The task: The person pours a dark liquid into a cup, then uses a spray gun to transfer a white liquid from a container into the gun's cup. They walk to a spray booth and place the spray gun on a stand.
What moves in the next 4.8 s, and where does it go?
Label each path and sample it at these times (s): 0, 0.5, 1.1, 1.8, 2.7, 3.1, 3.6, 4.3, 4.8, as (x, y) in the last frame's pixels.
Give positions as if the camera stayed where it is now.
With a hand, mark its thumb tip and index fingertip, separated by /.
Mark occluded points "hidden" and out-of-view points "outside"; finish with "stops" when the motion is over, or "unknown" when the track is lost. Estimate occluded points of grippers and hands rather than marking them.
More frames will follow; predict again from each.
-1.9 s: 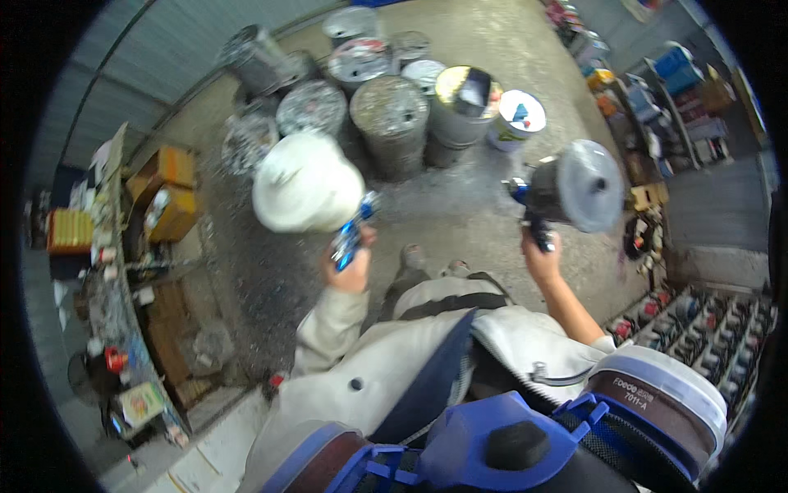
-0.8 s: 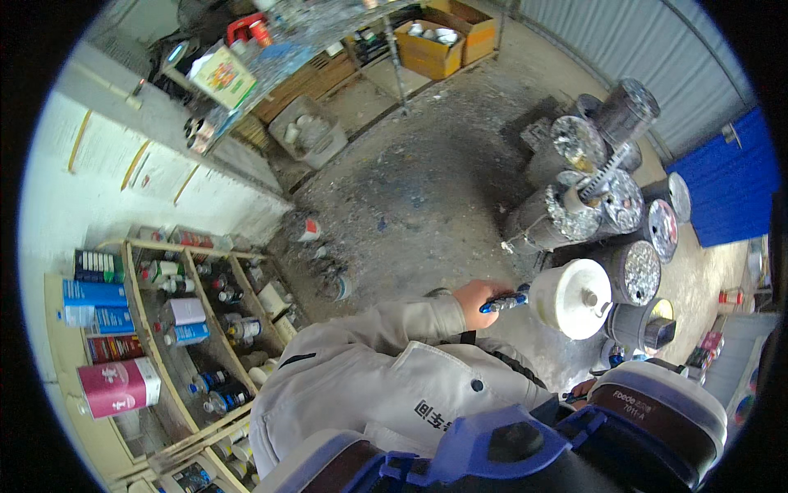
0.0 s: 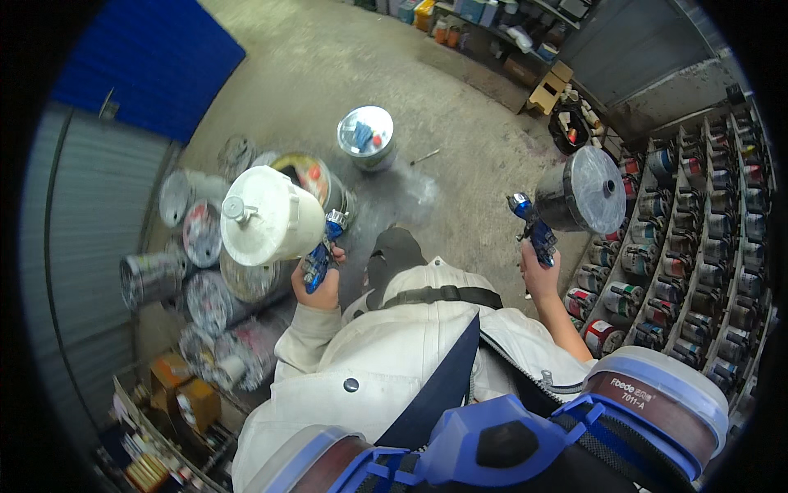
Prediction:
blue spray gun with white cup: (283, 224) (334, 13) outside (402, 406) outside outside outside outside (153, 485)
spray gun with dark gray cup: (571, 200) (476, 92) (417, 125) (611, 320) outside outside outside outside (152, 484)
left hand: (331, 268)/(330, 245) (358, 57)/(365, 40) outside (459, 311)/(413, 332) outside outside outside (165, 473)/(160, 471) (153, 463)/(149, 460)
right hand: (523, 245)/(524, 257) (483, 111)/(474, 100) (449, 67)/(437, 76) (509, 244)/(507, 265) outside outside/(222, 492) (166, 446)/(168, 442) (166, 435)/(166, 432) (156, 435)/(159, 432)

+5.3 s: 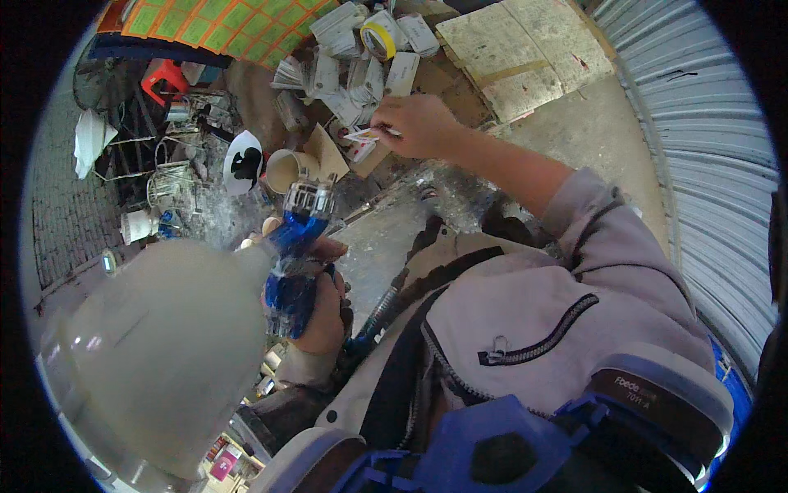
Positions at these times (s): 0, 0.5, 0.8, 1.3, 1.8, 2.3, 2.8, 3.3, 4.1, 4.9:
blue spray gun with white cup: (191, 339) outside hidden hidden (742, 357) (708, 423) (677, 461) (682, 459) (727, 414) hidden
spray gun with dark gray cup: (281, 417) (625, 247) (741, 283) hidden hidden (728, 417) (704, 446) (699, 455) (732, 414) hidden
playing card (red face card): (366, 134) (601, 173) (709, 243) (711, 335) (676, 363) (671, 437) (642, 457) (667, 481) hidden hidden
left hand: (322, 274)/(324, 247) (509, 123)/(524, 101) (719, 171)/(729, 162) (758, 265)/(759, 276) (735, 351)/(731, 362) (702, 417)/(697, 427) (680, 449)/(675, 457) (679, 456)/(678, 461) (721, 415)/(723, 415) unknown
right hand: (377, 134)/(382, 128) (594, 181)/(591, 173) (694, 244)/(692, 238) (698, 340)/(699, 334) (668, 362)/(668, 359) (669, 427)/(667, 429) (640, 454)/(637, 453) (664, 477)/(664, 477) (725, 427)/(726, 420) unknown

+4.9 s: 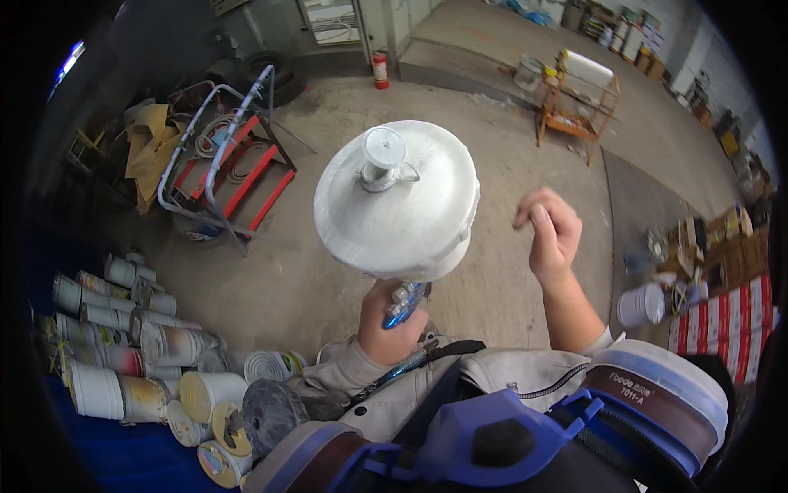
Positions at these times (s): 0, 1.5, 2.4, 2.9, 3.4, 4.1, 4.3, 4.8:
blue spray gun with white cup: (399, 216) (281, 18) (313, 21) outside outside outside outside outside
spray gun with dark gray cup: (293, 415) (264, 39) outside outside stops
playing card (red face card): hidden (280, 24) (303, 22) (319, 2) outside outside outside outside
blue masking film roll with yellow tape: hidden hidden outside outside outside outside (379, 0) (378, 4)
left hand: (411, 309)/(423, 283) (298, 22)/(296, 21) (310, 22)/(310, 23) outside outside outside outside outside
right hand: (533, 209)/(521, 226) (295, 58)/(289, 63) outside outside outside outside outside outside

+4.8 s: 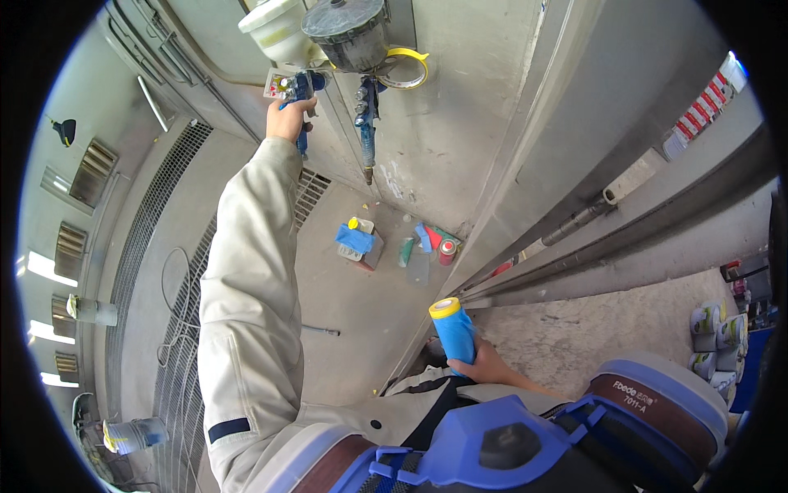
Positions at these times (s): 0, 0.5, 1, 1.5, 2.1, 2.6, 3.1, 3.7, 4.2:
blue spray gun with white cup: (287, 49) (322, 134) stops
playing card (red face card): (278, 85) (268, 157) (354, 400) (359, 408) (369, 431) (374, 434) (373, 430) (342, 408) (180, 443)
blue masking film roll with yellow tape: (454, 335) (408, 325) (353, 238) (350, 235) (394, 256) (405, 260) (391, 268) (363, 278) hidden
left hand: (314, 101)/(309, 102) (305, 164)/(289, 155) (368, 397)/(369, 393) (372, 406)/(373, 400) (380, 430)/(382, 425) (385, 434)/(387, 429) (385, 429)/(386, 425) (354, 410)/(354, 403) (347, 432)/(337, 425)
right hand: (450, 364)/(455, 335) (406, 338)/(411, 332) (355, 253)/(351, 232) (356, 253)/(359, 226) (390, 269)/(407, 262) (404, 265)/(415, 251) (394, 273)/(401, 252) (343, 347)/(349, 353) (186, 433)/(196, 431)

